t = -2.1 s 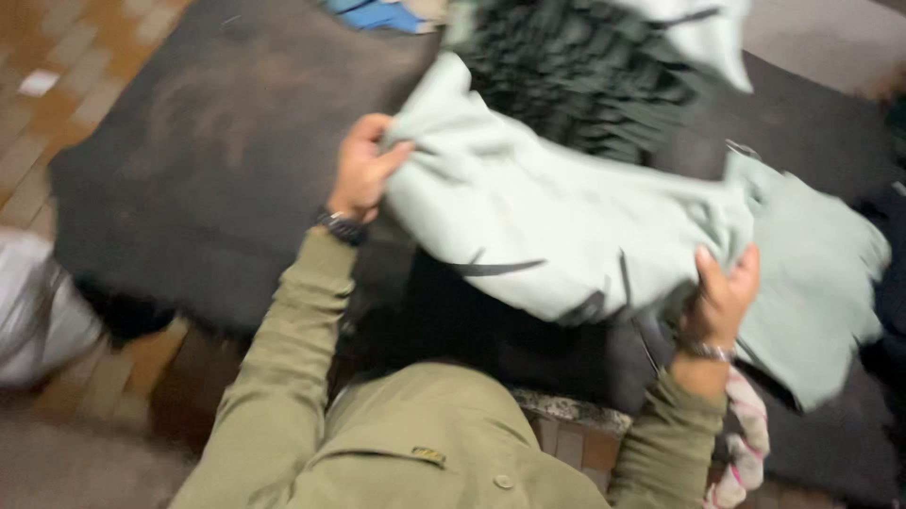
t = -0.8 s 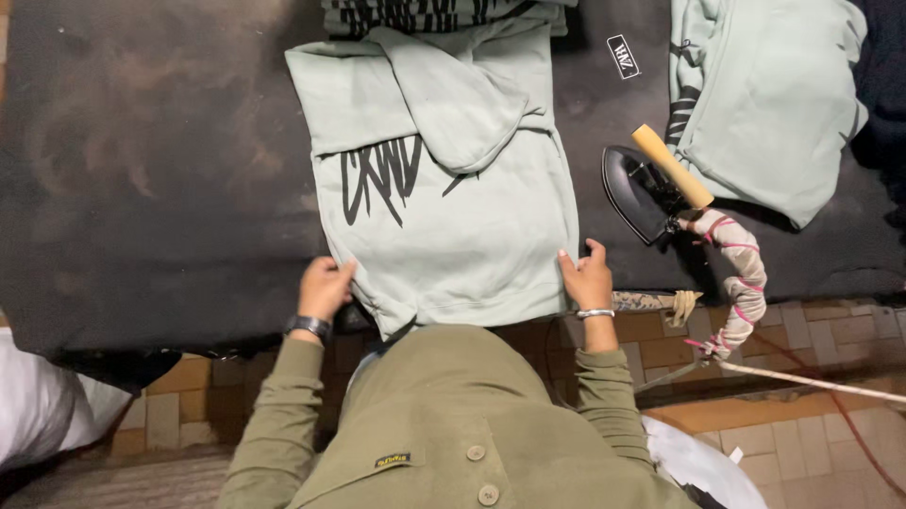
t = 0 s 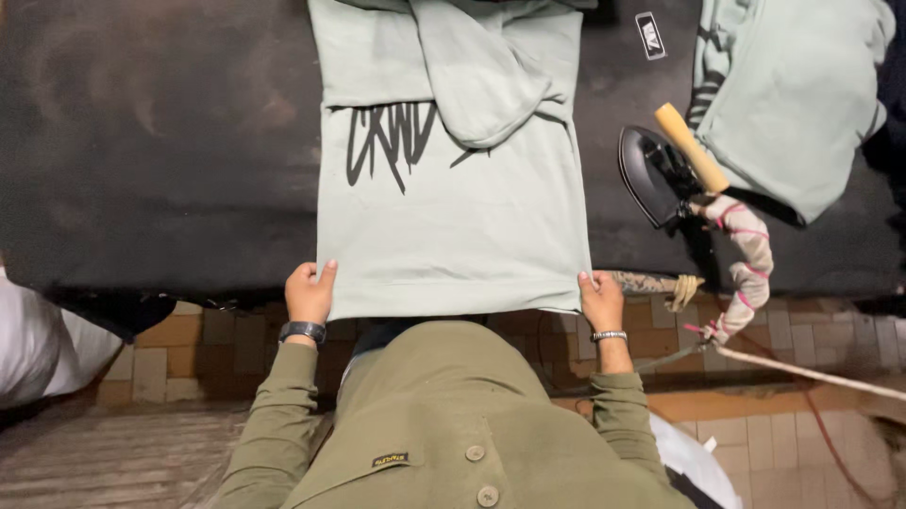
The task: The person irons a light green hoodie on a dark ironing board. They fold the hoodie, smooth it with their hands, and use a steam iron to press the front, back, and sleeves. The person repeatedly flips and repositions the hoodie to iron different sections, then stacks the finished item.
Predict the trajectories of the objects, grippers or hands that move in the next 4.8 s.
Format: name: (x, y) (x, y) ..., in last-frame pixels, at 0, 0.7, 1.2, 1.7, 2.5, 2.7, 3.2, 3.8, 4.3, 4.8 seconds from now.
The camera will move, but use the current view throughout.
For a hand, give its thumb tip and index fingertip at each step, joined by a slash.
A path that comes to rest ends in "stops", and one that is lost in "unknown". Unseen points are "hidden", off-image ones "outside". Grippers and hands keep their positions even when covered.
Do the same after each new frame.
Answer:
light green hoodie with black print: (450, 153) (453, 186) (452, 196) (452, 192) (445, 185) (448, 184) (445, 185) (450, 184) (445, 180) (445, 172)
left hand: (336, 259)/(329, 268) (357, 329)/(348, 320) (345, 330)/(336, 329) (334, 178)/(325, 162) (362, 170)/(353, 155) (366, 162)/(357, 147) (418, 45)/(402, 44) (406, 63)/(399, 49) (400, 133)/(391, 93) (443, 176)/(445, 172)
right hand: (580, 270)/(586, 274) (545, 322)/(559, 323) (555, 320)/(568, 318) (495, 205)/(492, 190) (468, 93)/(494, 55) (468, 105)/(492, 66) (467, 123)/(488, 87) (470, 122)/(489, 85) (500, 135)/(516, 102) (565, 157)/(587, 154)

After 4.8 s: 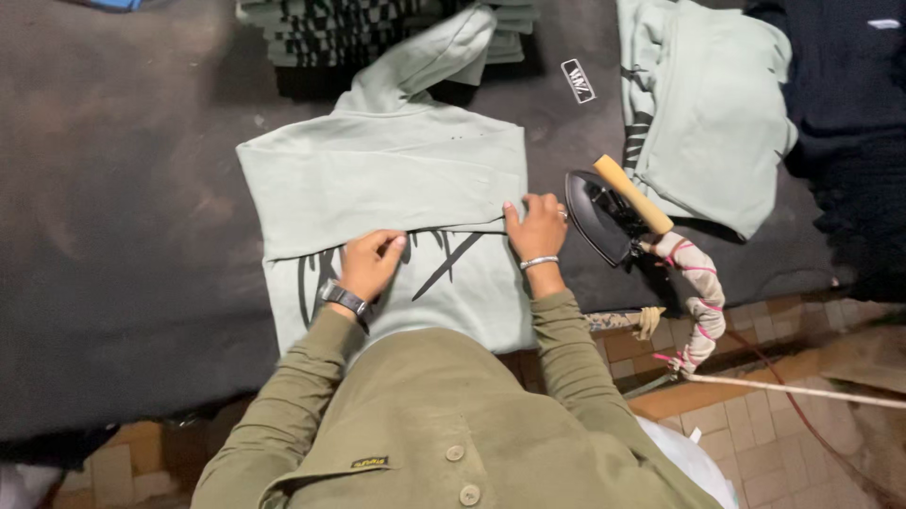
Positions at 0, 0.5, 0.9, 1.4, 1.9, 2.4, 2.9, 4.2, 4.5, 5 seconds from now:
left hand: (393, 243)/(395, 237) (305, 220)/(319, 206) (324, 213)/(340, 203) (307, 225)/(326, 213) (299, 224)/(323, 210) (299, 223)/(322, 210) (295, 224)/(321, 211) (334, 257)/(300, 248) (72, 222)/(74, 184) outside
right hand: (506, 207)/(525, 201) (507, 188)/(521, 193) (494, 188)/(507, 202) (504, 190)/(517, 187) (513, 177)/(521, 177) (505, 158)/(514, 141) (497, 186)/(514, 181) (428, 184)/(440, 148) (353, 177)/(362, 166) (295, 249)/(288, 217)

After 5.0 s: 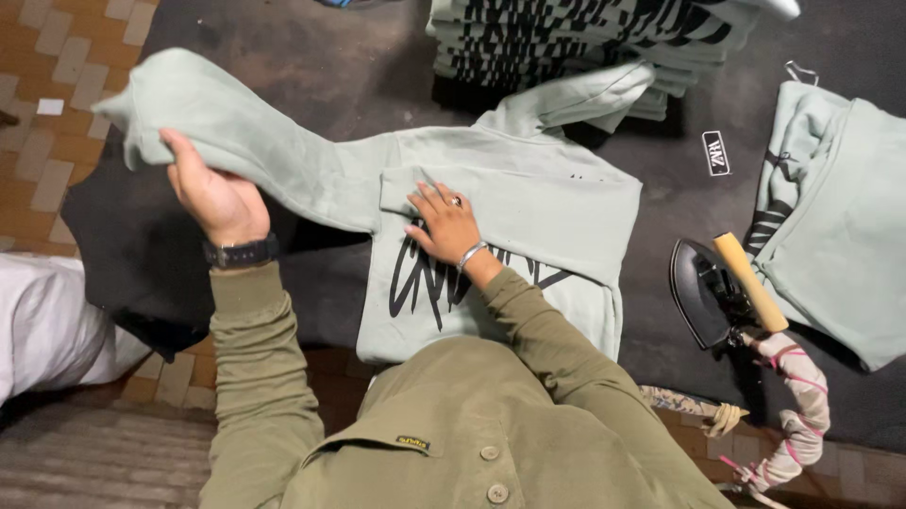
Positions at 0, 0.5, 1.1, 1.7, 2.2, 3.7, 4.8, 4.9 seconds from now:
light green hoodie with black print: (495, 247) (501, 247) (499, 242) (501, 242) (495, 262) (517, 274) (496, 262) (497, 257)
left hand: (160, 135)/(182, 94) (475, 224)/(475, 173) (442, 229)/(436, 197) (442, 221)/(436, 195) (432, 187)/(424, 159) (479, 210)/(482, 198) (450, 185)/(447, 174) (450, 178)/(446, 164)
right hand: (409, 226)/(412, 196) (619, 206)/(573, 186) (620, 216)/(637, 198) (578, 151)/(600, 127) (568, 304)/(573, 295) (580, 239)/(597, 229) (568, 208)/(580, 205) (570, 210)/(584, 206)

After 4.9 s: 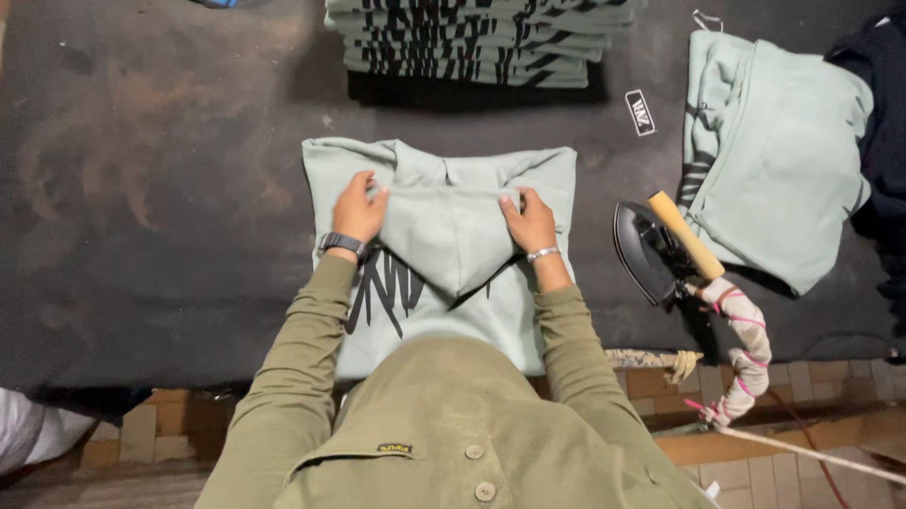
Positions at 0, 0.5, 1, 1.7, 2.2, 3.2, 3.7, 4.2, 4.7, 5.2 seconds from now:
left hand: (381, 186)/(374, 173) (386, 163)/(384, 152) (387, 153)/(388, 150) (389, 145)/(388, 138) (391, 139)/(381, 136) (384, 136)/(379, 132) (358, 169)/(353, 176) (393, 201)/(385, 195) (396, 210)/(385, 187) (439, 236)/(417, 199)
right hand: (507, 199)/(520, 192) (534, 172)/(539, 161) (531, 170)/(536, 161) (531, 146)/(542, 148) (536, 139)/(549, 147) (535, 140)/(547, 148) (530, 168)/(544, 164) (514, 199)/(531, 187) (520, 212)/(536, 193) (480, 242)/(494, 211)

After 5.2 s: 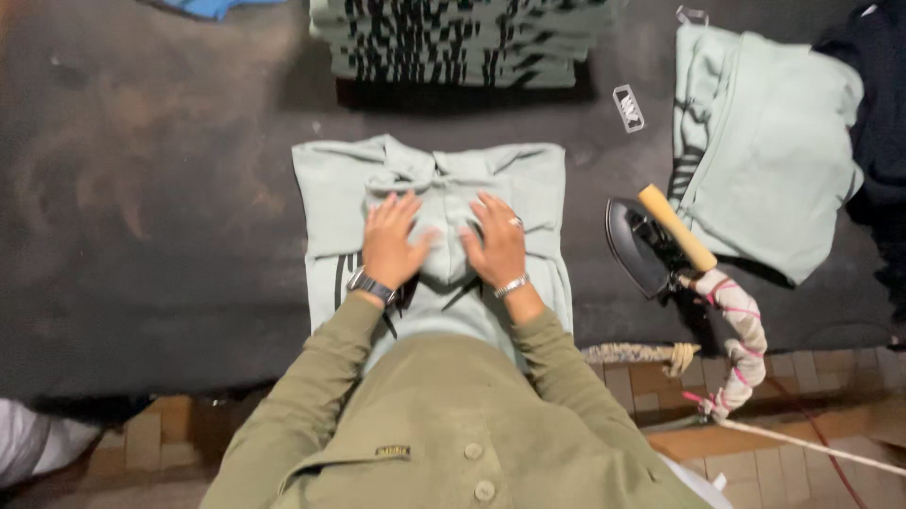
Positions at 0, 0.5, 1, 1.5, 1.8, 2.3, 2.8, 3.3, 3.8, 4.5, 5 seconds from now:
steam iron with wooden handle: (650, 242) (650, 242) (650, 242) (650, 242) (644, 235) (582, 202) (415, 185) (447, 221) (450, 212) (322, 167) (307, 240)
left hand: (427, 225)/(405, 189) (392, 190)/(372, 167) (378, 187)/(361, 166) (457, 251)/(459, 247) (459, 247)/(451, 247) outside/(354, 496) outside outside outside (101, 391)/(94, 348) (228, 352)/(220, 313)
right hand: (467, 230)/(480, 198) (484, 207)/(509, 179) (494, 191)/(506, 176) (572, 211)/(597, 195) (661, 235)/(695, 227) (592, 220)/(609, 194) (430, 194)/(441, 177) (467, 227)/(474, 210) (459, 211)/(469, 190) (313, 157)/(308, 132) (309, 238)/(299, 210)

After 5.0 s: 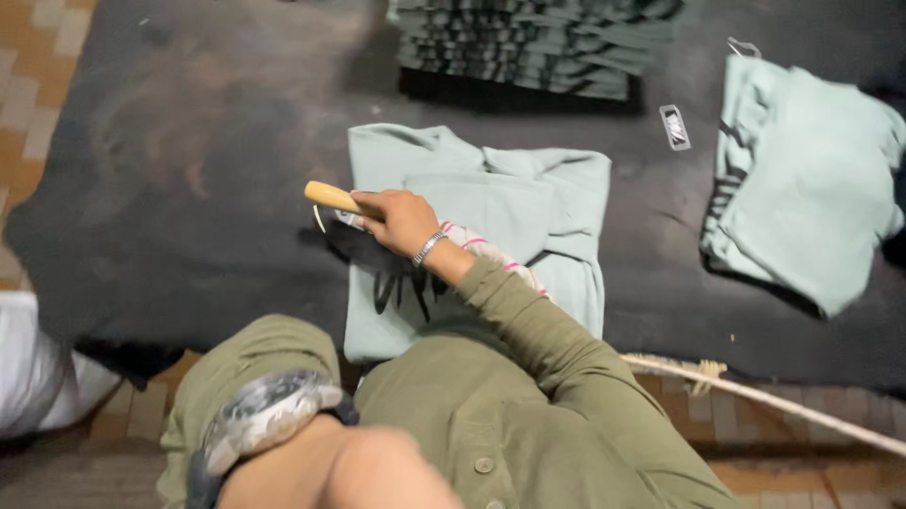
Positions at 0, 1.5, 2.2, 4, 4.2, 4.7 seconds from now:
light green hoodie with black print: (477, 240) (477, 240) (473, 241) (455, 237) (448, 223) (452, 232)
steam iron with wooden handle: (354, 226) (664, 178) stops
left hand: (318, 297)/(313, 261) (315, 259)/(305, 241) (428, 312)/(421, 316) (371, 272)/(362, 275) (378, 259)/(370, 262) (340, 276)/(335, 265)
right hand: (362, 221)/(356, 194) (616, 243)/(640, 230) (547, 356)/(560, 351) (584, 368)/(599, 367) (604, 318)/(594, 311) (600, 321)/(603, 314)

